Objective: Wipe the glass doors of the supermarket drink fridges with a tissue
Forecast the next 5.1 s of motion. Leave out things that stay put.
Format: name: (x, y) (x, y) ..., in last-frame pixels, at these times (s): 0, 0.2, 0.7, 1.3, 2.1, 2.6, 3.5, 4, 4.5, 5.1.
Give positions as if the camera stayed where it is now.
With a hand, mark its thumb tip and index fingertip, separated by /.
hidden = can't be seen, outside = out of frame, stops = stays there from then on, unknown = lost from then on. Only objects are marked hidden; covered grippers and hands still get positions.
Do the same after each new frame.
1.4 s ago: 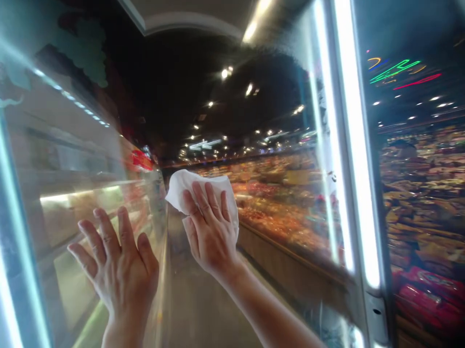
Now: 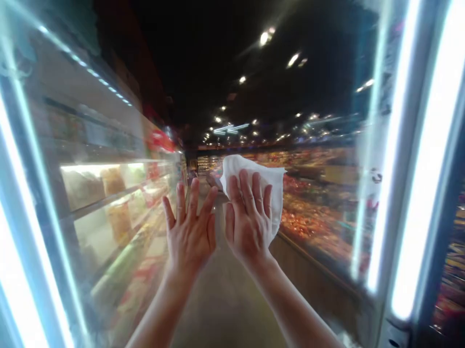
white tissue: (252, 193) (223, 197) (170, 211) (254, 260) (325, 266) (267, 267) (204, 263) (299, 240) (346, 245) (241, 224)
left hand: (209, 214)/(214, 188) (183, 218)/(185, 192) (145, 235)/(138, 208) (199, 279)/(199, 259) (240, 281)/(248, 260) (201, 287)/(203, 266) (165, 277)/(162, 259) (238, 260)/(246, 238) (261, 268)/(270, 242) (177, 256)/(177, 232)
right hand: (228, 205)/(234, 176) (202, 210)/(203, 181) (154, 229)/(147, 201) (238, 267)/(231, 245) (293, 270)/(303, 248) (242, 273)/(244, 249) (190, 273)/(186, 249) (274, 250)/(279, 228) (314, 257)/(305, 248) (214, 241)/(209, 218)

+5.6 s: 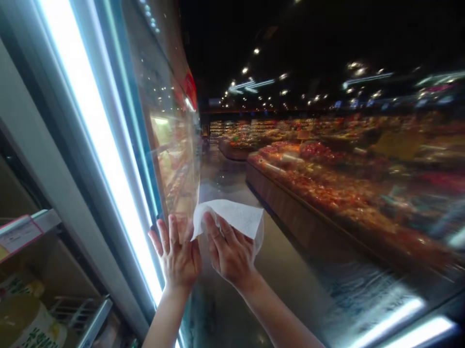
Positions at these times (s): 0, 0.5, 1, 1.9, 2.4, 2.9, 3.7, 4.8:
white tissue: (230, 224) (254, 187) (312, 251) (371, 238) (357, 244) (349, 223) (335, 229) (376, 235)
left hand: (190, 239)/(194, 220) (207, 216)/(206, 190) (264, 268)/(285, 255) (284, 251)/(311, 237) (295, 247)/(324, 232) (280, 244)/(307, 226) (281, 239)/(297, 220) (267, 242)/(290, 223)
right hand: (208, 237)/(207, 214) (232, 205)/(229, 176) (292, 257)/(283, 240) (336, 242)/(345, 219) (325, 247)/(339, 226) (312, 230)/(336, 206) (303, 233)/(315, 212) (331, 247)/(328, 230)

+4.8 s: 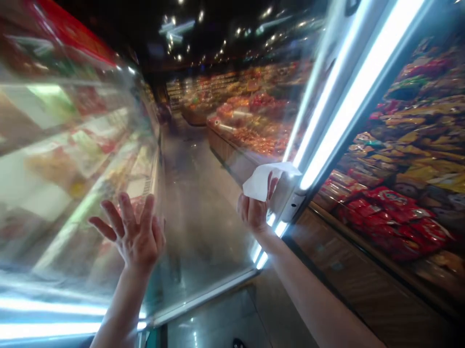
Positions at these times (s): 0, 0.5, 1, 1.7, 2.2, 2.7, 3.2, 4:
white tissue: (267, 181) (239, 218) (217, 247) (171, 241) (168, 240) (181, 247) (199, 243) (235, 239)

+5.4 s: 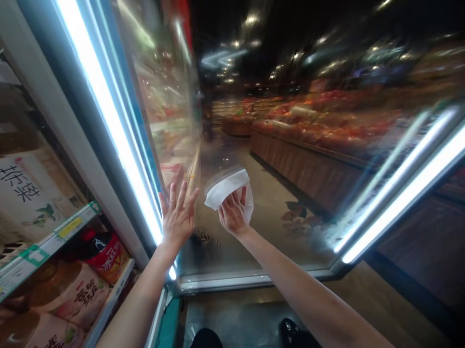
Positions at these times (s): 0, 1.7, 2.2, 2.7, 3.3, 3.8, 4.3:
white tissue: (230, 193) (306, 183) (310, 201) (314, 217) (249, 237) (228, 221) (223, 222)
left hand: (192, 206)/(198, 188) (239, 211)/(249, 193) (251, 227)/(267, 212) (238, 237)/(252, 222) (208, 233)/(220, 219) (196, 236)/(203, 221) (193, 238)/(195, 220)
right hand: (218, 202)/(214, 196) (283, 194)/(285, 180) unknown

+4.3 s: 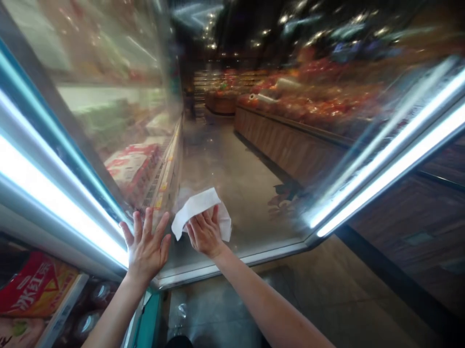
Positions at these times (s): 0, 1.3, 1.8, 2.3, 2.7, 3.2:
white tissue: (203, 213) hidden hidden hidden (231, 146) (211, 180)
left hand: (168, 233)/(167, 215) (245, 230)/(259, 213) (220, 223)/(250, 214) (208, 200)/(230, 183) (178, 181)/(184, 154) (167, 191)/(164, 165)

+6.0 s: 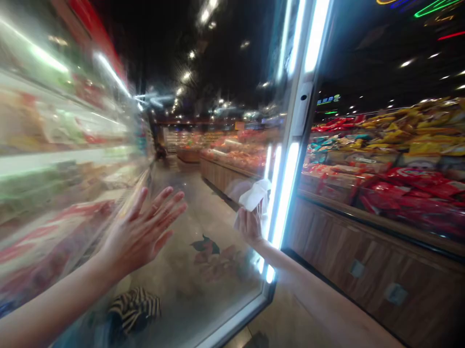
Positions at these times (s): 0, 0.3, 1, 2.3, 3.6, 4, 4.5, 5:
white tissue: hidden (241, 204) (178, 166) (57, 194) (108, 241) (39, 251) (5, 293) (55, 268)
left hand: (174, 230)/(190, 204) (170, 234)/(187, 211) (97, 229)/(102, 196) (106, 200)/(94, 166) (124, 238)/(141, 214) (77, 249)/(75, 219) (60, 277)/(47, 245) (90, 251)/(94, 219)

